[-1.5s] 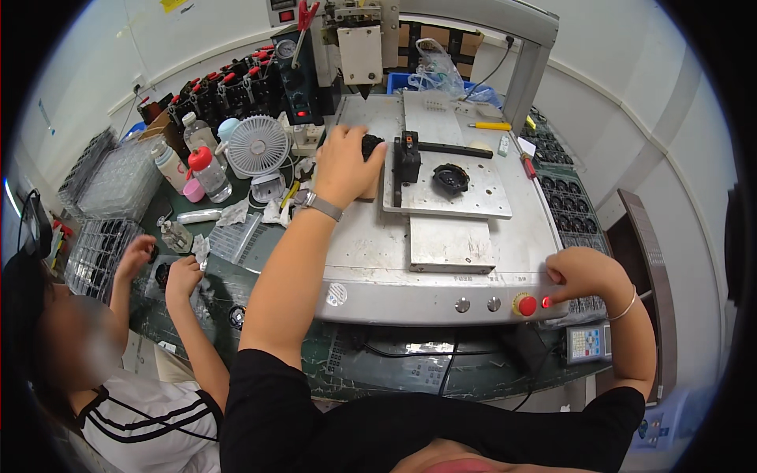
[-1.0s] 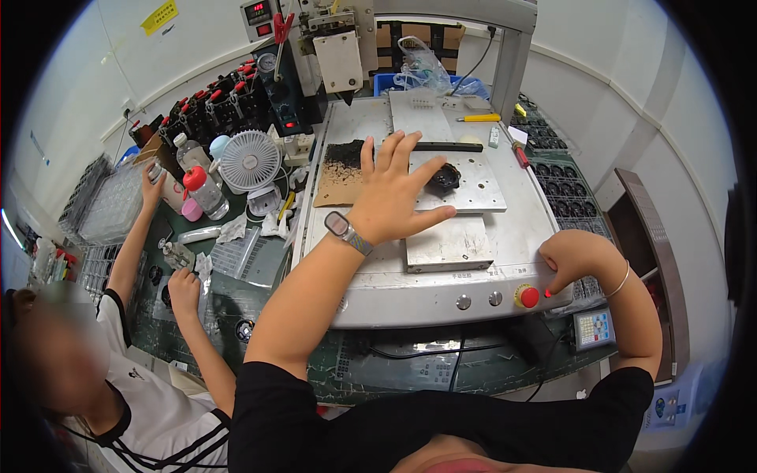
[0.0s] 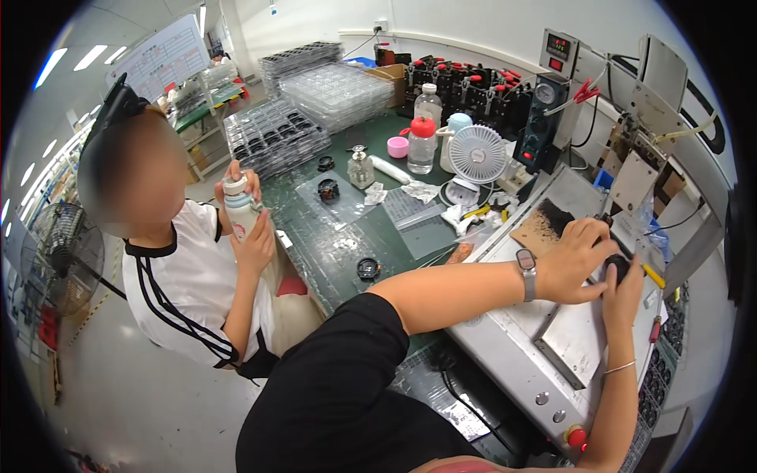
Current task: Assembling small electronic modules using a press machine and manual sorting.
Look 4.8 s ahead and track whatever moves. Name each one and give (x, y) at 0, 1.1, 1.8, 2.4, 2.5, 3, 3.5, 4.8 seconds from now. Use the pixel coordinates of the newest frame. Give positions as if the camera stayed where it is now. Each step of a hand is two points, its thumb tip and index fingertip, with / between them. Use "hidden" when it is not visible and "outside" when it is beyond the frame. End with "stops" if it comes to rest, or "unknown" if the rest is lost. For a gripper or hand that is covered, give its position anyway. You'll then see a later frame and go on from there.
black round module with orange button: hidden hidden (588, 242) (607, 219) (602, 221) (599, 231) (571, 226) hidden
black round module with orange button: (616, 268) (606, 275) (648, 265) (624, 238) (614, 232) (598, 243) (601, 236) (601, 236)
left hand: (600, 287)/(612, 253) (603, 275)/(620, 268) (590, 258)/(581, 229) (607, 237)/(596, 232) (606, 244)/(595, 237) (607, 258)/(594, 245) (571, 218)/(566, 225) (522, 254)/(524, 217)
right hand: (615, 268)/(635, 251) (595, 288)/(625, 257) (628, 268)/(655, 254) (614, 238)/(631, 225) (600, 242)/(620, 218) (589, 256)/(598, 242) (600, 287)/(615, 249) (603, 411)/(610, 404)

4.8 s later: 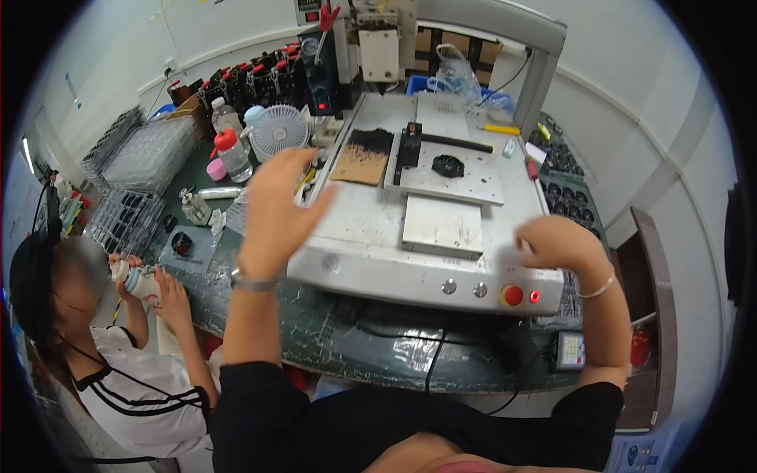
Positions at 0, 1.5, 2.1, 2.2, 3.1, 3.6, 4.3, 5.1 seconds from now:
black round module with orange button: hidden (438, 149) (387, 136) (386, 136) (408, 108) (390, 89) (240, 283) (236, 287)
black round module with orange button: (413, 136) (413, 136) (413, 136) (413, 136) (414, 113) (395, 90) (242, 280) (236, 284)
black round module with orange button: (447, 166) (438, 156) (469, 129) (469, 130) (422, 140) (414, 150) stops
left hand: (333, 189)/(316, 160) (432, 154)/(436, 124) (403, 132)/(392, 119) (405, 134)/(392, 123) (422, 124)/(408, 123) (398, 112)/(379, 112) (242, 291)/(232, 288) (238, 306)/(236, 278)
right hand: (528, 260)/(531, 250) (435, 168)/(438, 127) (460, 127)/(470, 117) (456, 128)/(470, 116) (413, 144)/(413, 115) (411, 161)/(413, 129) stops

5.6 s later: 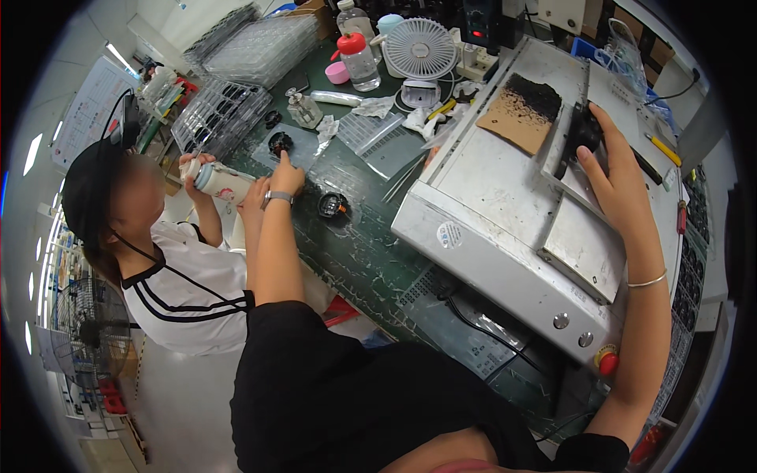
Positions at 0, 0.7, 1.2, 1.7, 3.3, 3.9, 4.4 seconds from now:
black round module with orange button: (332, 209) (332, 209) (338, 217) (387, 288) (460, 340) stops
black round module with orange button: (332, 206) (332, 206) (341, 208) (381, 265) (435, 322) (446, 337) (443, 321)
black round module with orange button: (331, 202) (331, 202) (342, 206) (396, 274) (449, 333) (457, 343) (456, 332)
left hand: (297, 168)/(280, 150) (327, 183)/(317, 171) (344, 229)/(344, 198) (389, 298)/(412, 243) (444, 357)/(477, 308) (453, 373)/(485, 324) (454, 352)/(483, 310)
right hand: (586, 149)/(594, 108) (589, 152)/(597, 112) (592, 151)/(598, 106) (667, 269)/(664, 236) (477, 350)/(482, 349) (488, 353)/(491, 353) (485, 352)/(491, 350)

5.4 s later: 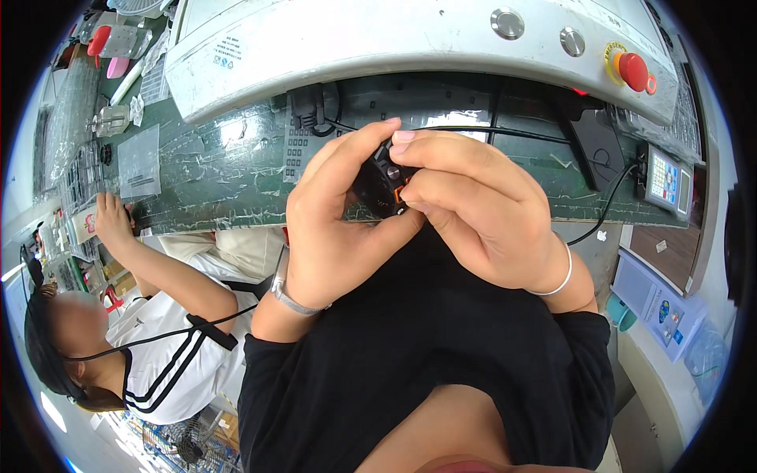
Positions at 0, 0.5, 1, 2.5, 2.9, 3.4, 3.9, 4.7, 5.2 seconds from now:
black round module with orange button: (374, 189) (371, 183) (359, 172) (351, 193) (377, 198) (375, 203) (374, 200) (374, 188) (366, 170)
black round module with orange button: (383, 182) (381, 175) (369, 167) (364, 188) (390, 191) (388, 195) (386, 192) (387, 182) (377, 165)
black round module with orange button: (392, 173) (392, 164) (379, 160) (387, 187) (403, 182) (400, 185) (398, 182) (399, 176) (387, 160)
left hand: (410, 202)/(393, 125) (401, 203)/(383, 127) (391, 190)/(369, 125) (398, 225)/(391, 133) (420, 220)/(395, 137) (408, 219)/(388, 141) (405, 214)/(386, 139) (400, 203)/(379, 137) (393, 184)/(372, 132)
right hand: (420, 197)/(416, 189) (427, 199)/(410, 185) (482, 159)/(476, 140) (441, 182)/(443, 177) (428, 208)/(427, 200) (417, 206)/(417, 199) (413, 203)/(412, 194) (475, 163)/(466, 151) (454, 173)/(450, 159)

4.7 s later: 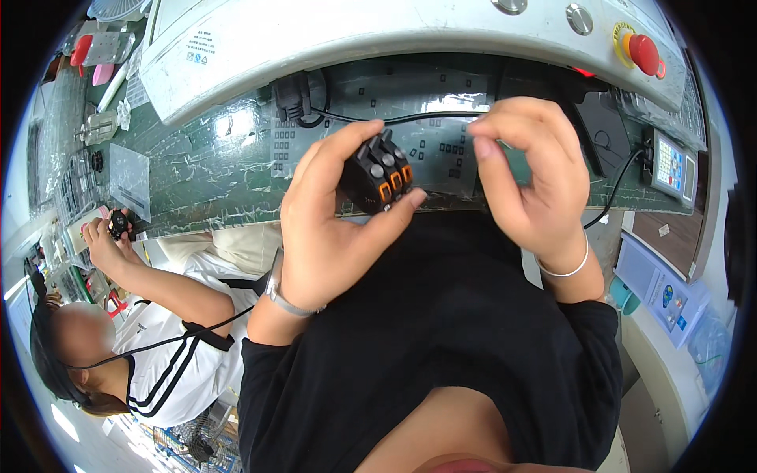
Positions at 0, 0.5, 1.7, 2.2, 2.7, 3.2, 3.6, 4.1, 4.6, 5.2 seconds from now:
black round module with orange button: (369, 180) (360, 160) (339, 165) (320, 185) (338, 202) (347, 208) (349, 208) (351, 207) stops
black round module with orange button: (382, 173) (371, 155) (351, 162) (334, 181) (353, 198) (367, 200) (368, 201) (368, 198) stops
black round module with orange button: (395, 166) (382, 149) (365, 159) (356, 180) (374, 195) (383, 189) (384, 188) (383, 187) (386, 184) (390, 187)
left hand: (398, 194)/(371, 125) (390, 174)/(365, 120) (374, 188)/(362, 125) (361, 225)/(363, 129) (387, 249)/(380, 146) (399, 242)/(372, 147) (404, 240)/(373, 144) (400, 238)/(373, 148) (403, 236)/(375, 146) (406, 236)/(379, 144)
right hand: (477, 150)/(468, 137) (454, 161)/(450, 146) (447, 169)/(442, 145) (427, 172)/(421, 160) (428, 177)/(426, 173) (409, 209)/(409, 205) (406, 205)/(404, 199) (406, 200)/(409, 189) (396, 209)/(397, 167) (398, 205)/(401, 161)

